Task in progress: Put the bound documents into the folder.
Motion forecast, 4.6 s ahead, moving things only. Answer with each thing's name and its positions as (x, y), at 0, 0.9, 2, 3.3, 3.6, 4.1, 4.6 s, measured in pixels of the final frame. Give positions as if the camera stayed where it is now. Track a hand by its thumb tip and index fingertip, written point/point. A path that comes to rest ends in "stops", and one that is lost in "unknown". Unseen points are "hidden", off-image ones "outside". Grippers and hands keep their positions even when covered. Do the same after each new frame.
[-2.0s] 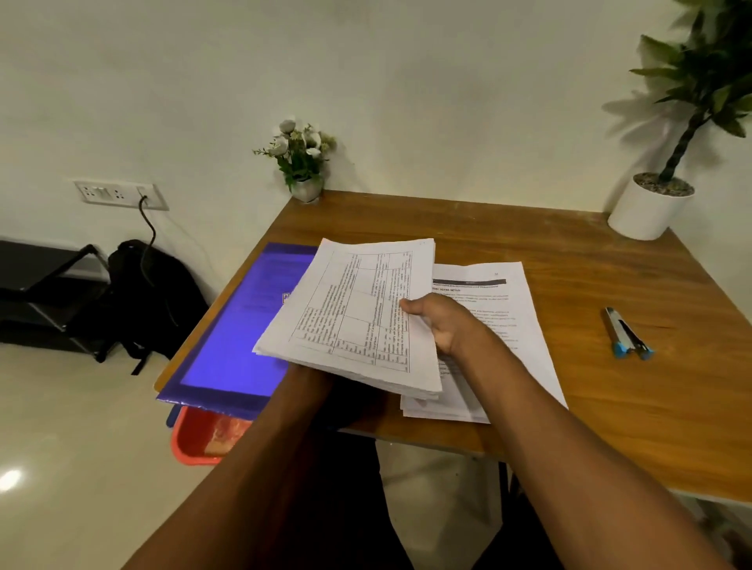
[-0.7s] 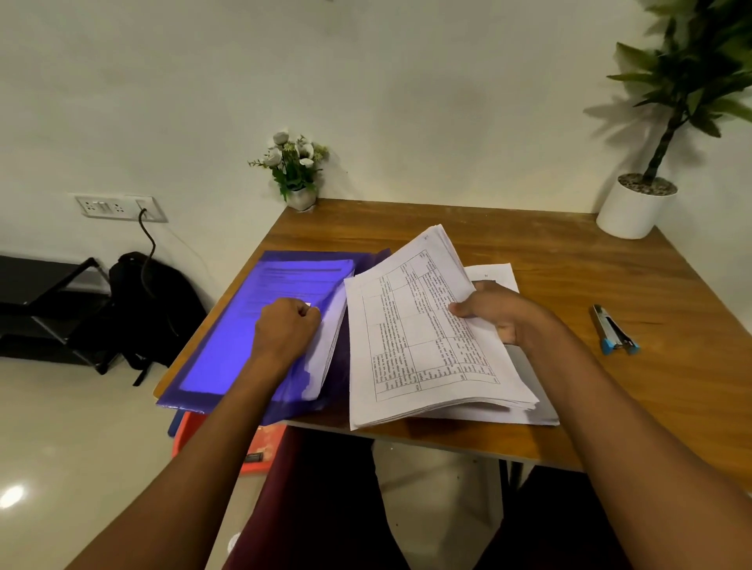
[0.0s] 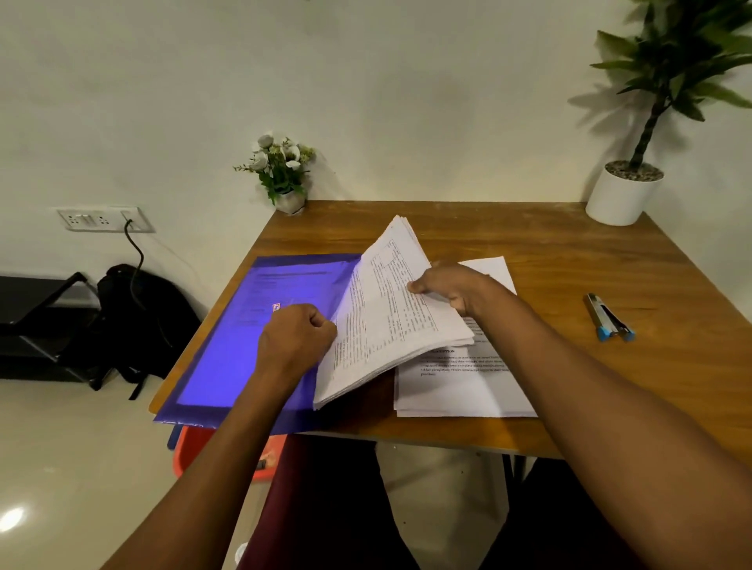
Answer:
purple plastic folder: (261, 337) (257, 338) (266, 341) (281, 336) (289, 342) (267, 347) (262, 349)
stapled document with printed table: (385, 315) (380, 313) (370, 326) (316, 332) hidden hidden hidden
stapled text document with thin header bar: (461, 358) (461, 358) (461, 358) (461, 358) (461, 358) (461, 358) (535, 324)
left hand: (321, 327)/(315, 340) (307, 353)/(326, 326) (326, 309)/(323, 324) (324, 307)/(325, 320) (329, 317)/(328, 328) (320, 336)/(316, 352) (428, 324)/(407, 310)
right hand: (407, 292)/(407, 287) (407, 289)/(413, 279) (386, 283)/(396, 279) (332, 319)/(345, 305) (335, 316)/(330, 304) (468, 308)/(460, 300) (490, 314)/(511, 296)

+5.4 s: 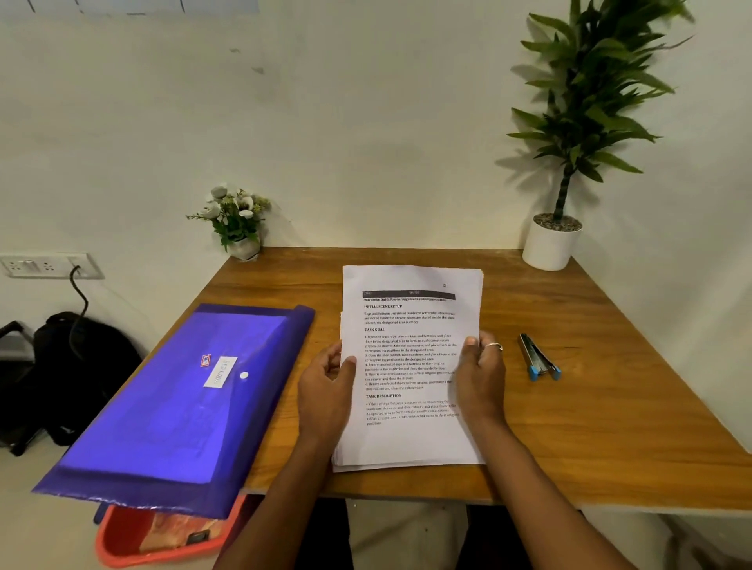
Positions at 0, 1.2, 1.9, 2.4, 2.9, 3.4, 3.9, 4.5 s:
stapled text document with thin header bar: (409, 364) (407, 365) (417, 325) (415, 299) (388, 371) (367, 353) (340, 380) (367, 393)
left hand: (351, 359)/(344, 342) (349, 353)/(350, 354) (341, 289)/(362, 297) (347, 290)/(363, 282) (225, 376)/(230, 381) (290, 388)/(285, 384) (272, 402)/(254, 379) (252, 410)/(249, 391)
right hand: (474, 337)/(463, 334) (458, 337)/(464, 332) (473, 279)/(456, 275) (467, 290)/(453, 272) (421, 357)/(415, 343) (404, 351)/(399, 332) (373, 370)/(376, 360) (399, 376)/(402, 364)

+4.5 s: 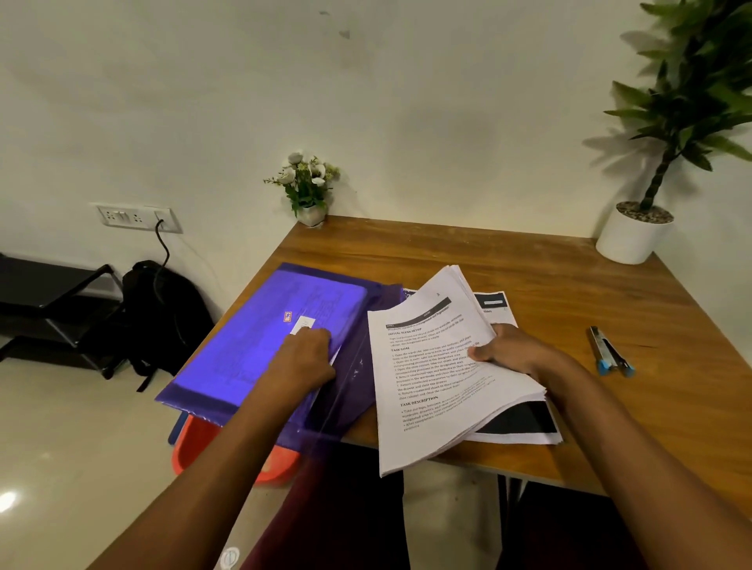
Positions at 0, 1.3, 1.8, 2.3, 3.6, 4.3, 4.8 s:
purple plastic folder: (280, 350) (279, 343) (275, 341) (272, 335) (284, 340) (288, 336) (300, 334)
stapled text document with thin header bar: (437, 364) (413, 362) (384, 330) (382, 323) (379, 333) (325, 338) (300, 330)
left hand: (322, 366)/(319, 349) (311, 333)/(300, 349) (322, 339)/(331, 339) (307, 347)/(299, 361) (322, 340)/(321, 356) (324, 325)/(319, 341) (332, 318)/(330, 337)
right hand: (464, 353)/(466, 342) (437, 354)/(434, 345) (416, 303)/(426, 302) (421, 311)/(426, 312) (415, 307)/(422, 307) (354, 335)/(344, 325) (347, 318)/(335, 318)

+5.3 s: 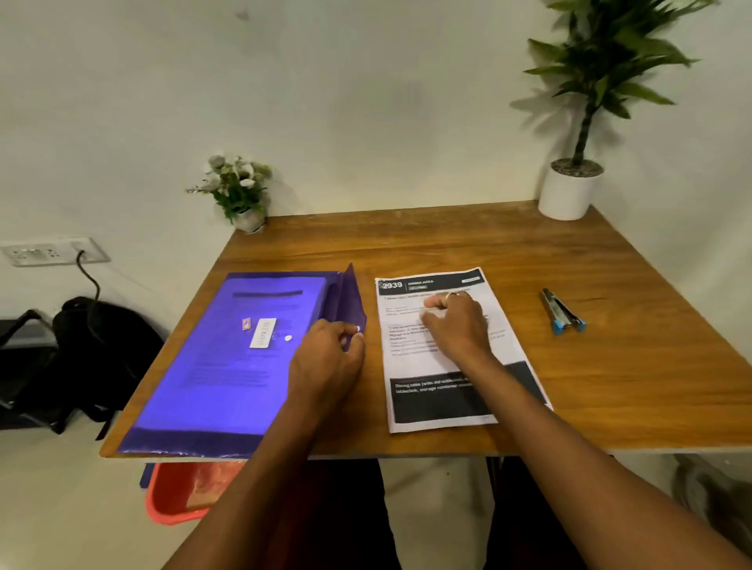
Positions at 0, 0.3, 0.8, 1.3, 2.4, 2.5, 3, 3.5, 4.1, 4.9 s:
purple plastic folder: (247, 358) (257, 358) (257, 358) (257, 358) (206, 378) (198, 378) (219, 361) (223, 359) (244, 348) (242, 354)
stapled document with black bands, numbered 2939: (452, 347) (459, 348) (477, 321) (469, 316) (320, 321) (317, 330) (345, 339) (355, 348) (396, 371) (359, 321)
left hand: (358, 332)/(357, 331) (412, 343)/(401, 331) (412, 332)/(396, 316) (371, 300)/(380, 300) (346, 397)/(341, 381) (326, 393)/(331, 387) (291, 369)/(281, 360) (268, 344)/(265, 349) (262, 330)/(252, 361) (285, 360)/(284, 366)
right hand: (421, 312)/(426, 305) (463, 330)/(500, 299) (497, 317)/(495, 300) (493, 302)/(484, 288) (351, 330)/(344, 323) (358, 331)/(350, 322) (384, 330)/(375, 320) (390, 334)/(381, 326) (415, 340)/(409, 338) (393, 286)/(399, 279)

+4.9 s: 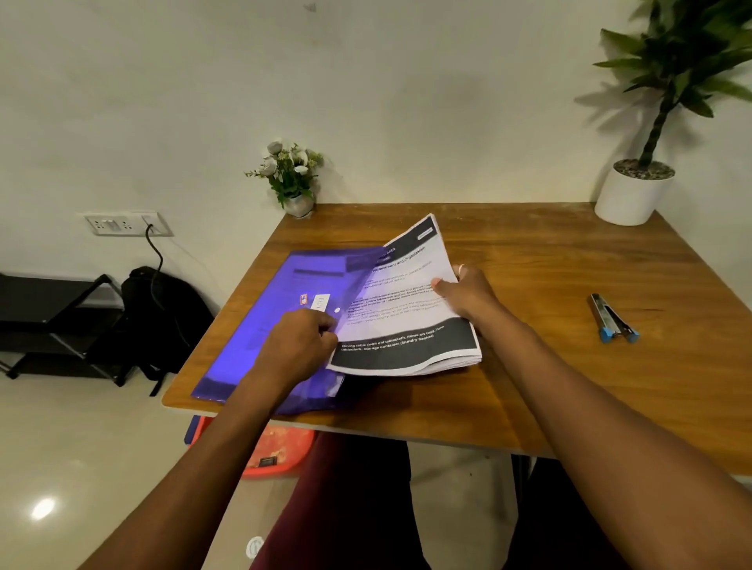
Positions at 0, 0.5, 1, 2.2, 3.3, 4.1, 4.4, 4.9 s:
purple plastic folder: (288, 327) (287, 329) (329, 329) (375, 349) (396, 351) (404, 353) (407, 355) (433, 308)
stapled document with black bands, numbered 2939: (399, 306) (389, 310) (326, 331) (385, 344) stops
left hand: (325, 338)/(322, 345) (330, 349)/(330, 319) (357, 314)/(348, 332) (397, 343)/(375, 331) (434, 349)/(419, 329) (416, 343)/(417, 334) (418, 342)/(418, 332) (441, 313)/(447, 304)
right hand: (433, 278)/(438, 272) (422, 284)/(428, 277) (363, 324)/(356, 309) (462, 306)/(460, 310) (447, 335)/(454, 348) (459, 328)/(456, 343) (472, 320)/(465, 331) (476, 275)/(477, 289)

